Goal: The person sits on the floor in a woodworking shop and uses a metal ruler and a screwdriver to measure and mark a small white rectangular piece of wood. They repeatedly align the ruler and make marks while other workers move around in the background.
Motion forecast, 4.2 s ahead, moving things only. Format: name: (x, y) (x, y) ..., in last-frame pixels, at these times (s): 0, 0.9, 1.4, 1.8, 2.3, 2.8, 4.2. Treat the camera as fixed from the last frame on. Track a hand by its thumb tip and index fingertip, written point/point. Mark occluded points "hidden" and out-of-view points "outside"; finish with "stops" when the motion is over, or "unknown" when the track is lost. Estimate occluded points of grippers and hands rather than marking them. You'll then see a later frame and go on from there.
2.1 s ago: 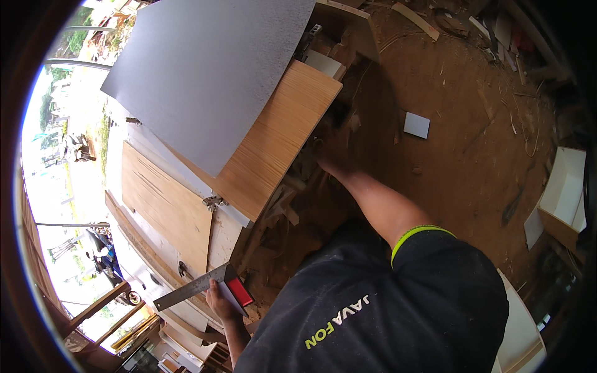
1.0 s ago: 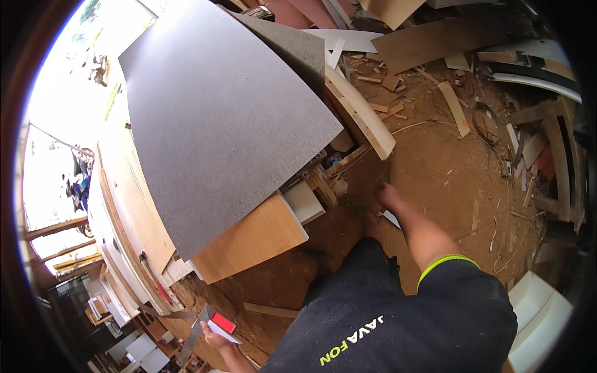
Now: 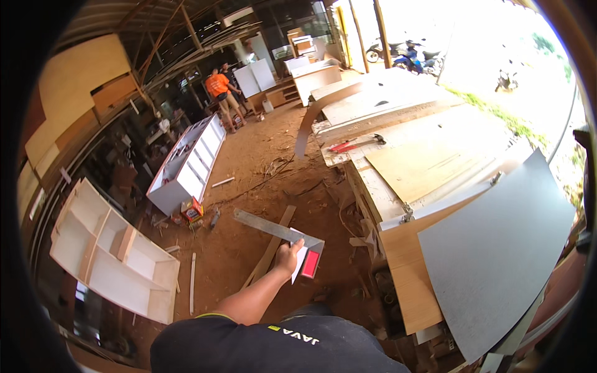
metal try square with red handle: (285, 232) (263, 237) (217, 243) (213, 234) (203, 196) (209, 180) (193, 151)
small white rectangular wood piece: (298, 261) (271, 265) (220, 251) (218, 241) (209, 201) (212, 184) (197, 153)
left hand: (303, 242)/(305, 247) (272, 247)/(279, 257) (226, 247)/(227, 247) (228, 239)/(227, 238) (219, 197)/(219, 198) (219, 180)/(220, 181) (202, 150)/(200, 151)
right hand: (390, 336)/(389, 338) (280, 273)/(283, 282) (230, 262)/(237, 269) (225, 248)/(232, 256) (219, 206)/(226, 215) (218, 187)/(223, 194) (228, 165)/(234, 169)

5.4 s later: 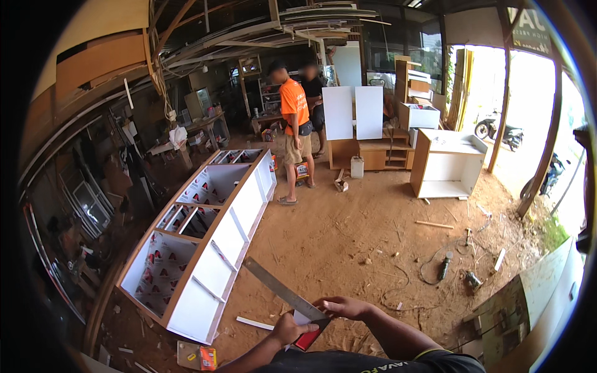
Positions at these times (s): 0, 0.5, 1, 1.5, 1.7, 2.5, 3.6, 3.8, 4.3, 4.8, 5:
metal try square with red handle: (294, 299) (319, 241) (341, 203) (325, 182) (325, 174) (365, 170) (322, 162) (311, 161) (303, 144) (290, 142) (283, 144)
small white rectangular wood piece: (301, 319) (320, 262) (332, 221) (320, 195) (321, 185) (358, 178) hidden hidden hidden hidden hidden
left hand: (317, 328)/(315, 318) (331, 272)/(332, 267) (324, 226)/(326, 233) (313, 199)/(313, 204) (321, 189)/(316, 183) (355, 177)/(353, 176) (327, 161)/(328, 169) (317, 159)/(319, 167) (309, 145)/(311, 151) (295, 142)/(297, 147) (285, 143)/(288, 149)
right hand: (325, 305)/(315, 308) (324, 255)/(326, 262) (341, 211)/(341, 219) (327, 186)/(326, 195) (326, 179)/(327, 188) (364, 179)/(360, 184) (328, 170)/(331, 176) (318, 167)/(322, 172) (312, 146)/(315, 153) (298, 144)/(302, 149) (291, 143)/(295, 148)

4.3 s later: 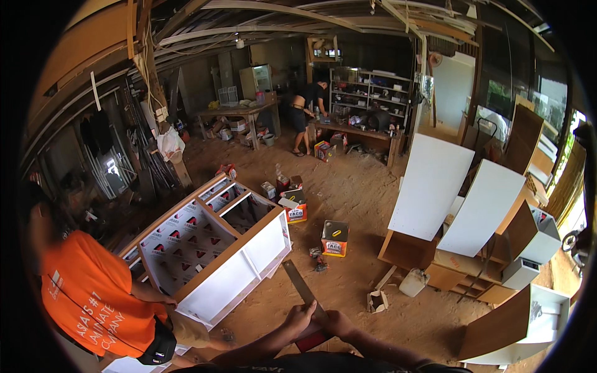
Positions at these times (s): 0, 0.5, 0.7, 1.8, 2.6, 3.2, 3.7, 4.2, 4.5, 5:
metal try square with red handle: (305, 294) (289, 262) (274, 258) (264, 264) outside outside outside outside (252, 370) (282, 292)
small white rectangular wood piece: hidden hidden hidden hidden hidden hidden hidden outside outside (293, 295)
left hand: (316, 303)/(315, 315) (296, 270)/(298, 277) (277, 262)/(282, 271) (258, 268)/(268, 275) outside outside outside outside (250, 368)/(261, 370) (280, 291)/(286, 304)
right hand: (314, 317)/(319, 324) (297, 283)/(306, 290) (284, 272)/(292, 281) (287, 268)/(291, 279) (357, 328)/(359, 320) (323, 335)/(332, 329) (268, 372)/(275, 366) (370, 352)/(380, 352) (350, 334)/(362, 335) (375, 297)/(381, 302)

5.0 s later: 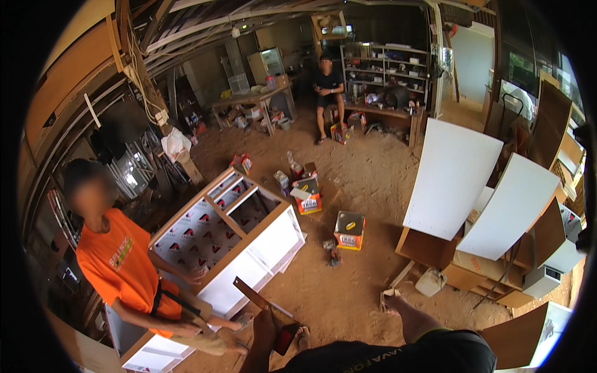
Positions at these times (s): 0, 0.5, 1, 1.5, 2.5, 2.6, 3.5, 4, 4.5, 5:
metal try square with red handle: (269, 307) (286, 240) (294, 208) (302, 193) (309, 174) (302, 175) (277, 172) (292, 167) (320, 204) (309, 208)
small white rectangular wood piece: (281, 310) hidden hidden hidden (315, 174) (307, 174) hidden hidden hidden hidden
orange-handled screwdriver: hidden hidden hidden hidden hidden hidden hidden (322, 190) (322, 190) (337, 196)
left hand: (266, 307)/(274, 318) (286, 236)/(289, 249) (290, 204)/(297, 216) (300, 189)/(306, 203) (306, 169)/(310, 179) (298, 169)/(303, 179) (273, 169)/(280, 176) (290, 164)/(296, 170) (319, 200)/(323, 207) (309, 204)/(316, 211)
right hand: (383, 302)/(389, 308) (399, 314)/(401, 319) (381, 268)/(386, 274) (400, 218)/(397, 222) (398, 224)/(398, 226) (387, 203)/(388, 205) (359, 175)/(364, 177) (342, 171)/(347, 172) (331, 206)/(335, 208) (344, 216)/(346, 217)

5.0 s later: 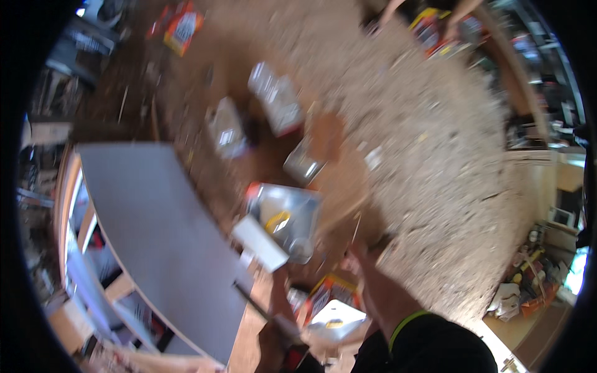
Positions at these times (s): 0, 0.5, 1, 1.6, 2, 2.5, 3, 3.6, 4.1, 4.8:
metal try square with red handle: (271, 319) (251, 327) outside hidden hidden hidden hidden hidden hidden hidden
orange-handled screwdriver: (353, 241) (445, 277) hidden hidden hidden hidden hidden hidden hidden hidden
left hand: (272, 322)/(282, 326) (269, 318)/(260, 314) outside outside unknown
right hand: (343, 255)/(346, 253) (384, 251)/(387, 254) outside unknown

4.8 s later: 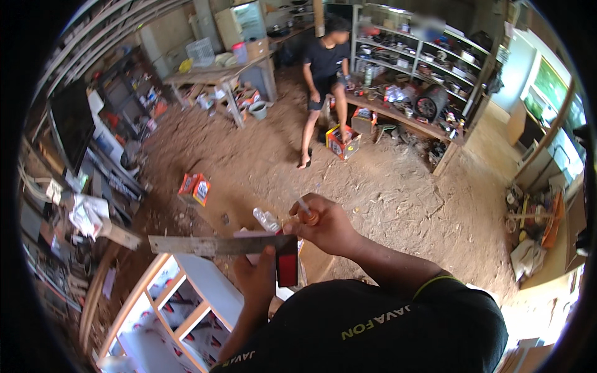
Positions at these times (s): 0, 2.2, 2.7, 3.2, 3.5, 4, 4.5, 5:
metal try square with red handle: (243, 245) (257, 236) (249, 223) (248, 202) (245, 202) (245, 207) stops
small white rectangular wood piece: (254, 254) hidden (266, 232) (272, 216) (274, 220) (276, 227) stops
orange-handled screwdriver: (305, 211) (308, 211) (314, 196) (361, 173) (372, 176) (374, 181) stops
left hand: (270, 247)/(263, 238) (277, 235)/(282, 231) (282, 225)/(283, 218) (293, 210)/(295, 206) (299, 212)/(296, 204) (299, 215)/(298, 211) stops
right hand: (287, 227)/(297, 219) (291, 231)/(289, 226) (289, 217)/(289, 213) (309, 206)/(307, 196) (315, 206)/(313, 194) (316, 209)/(315, 199) stops

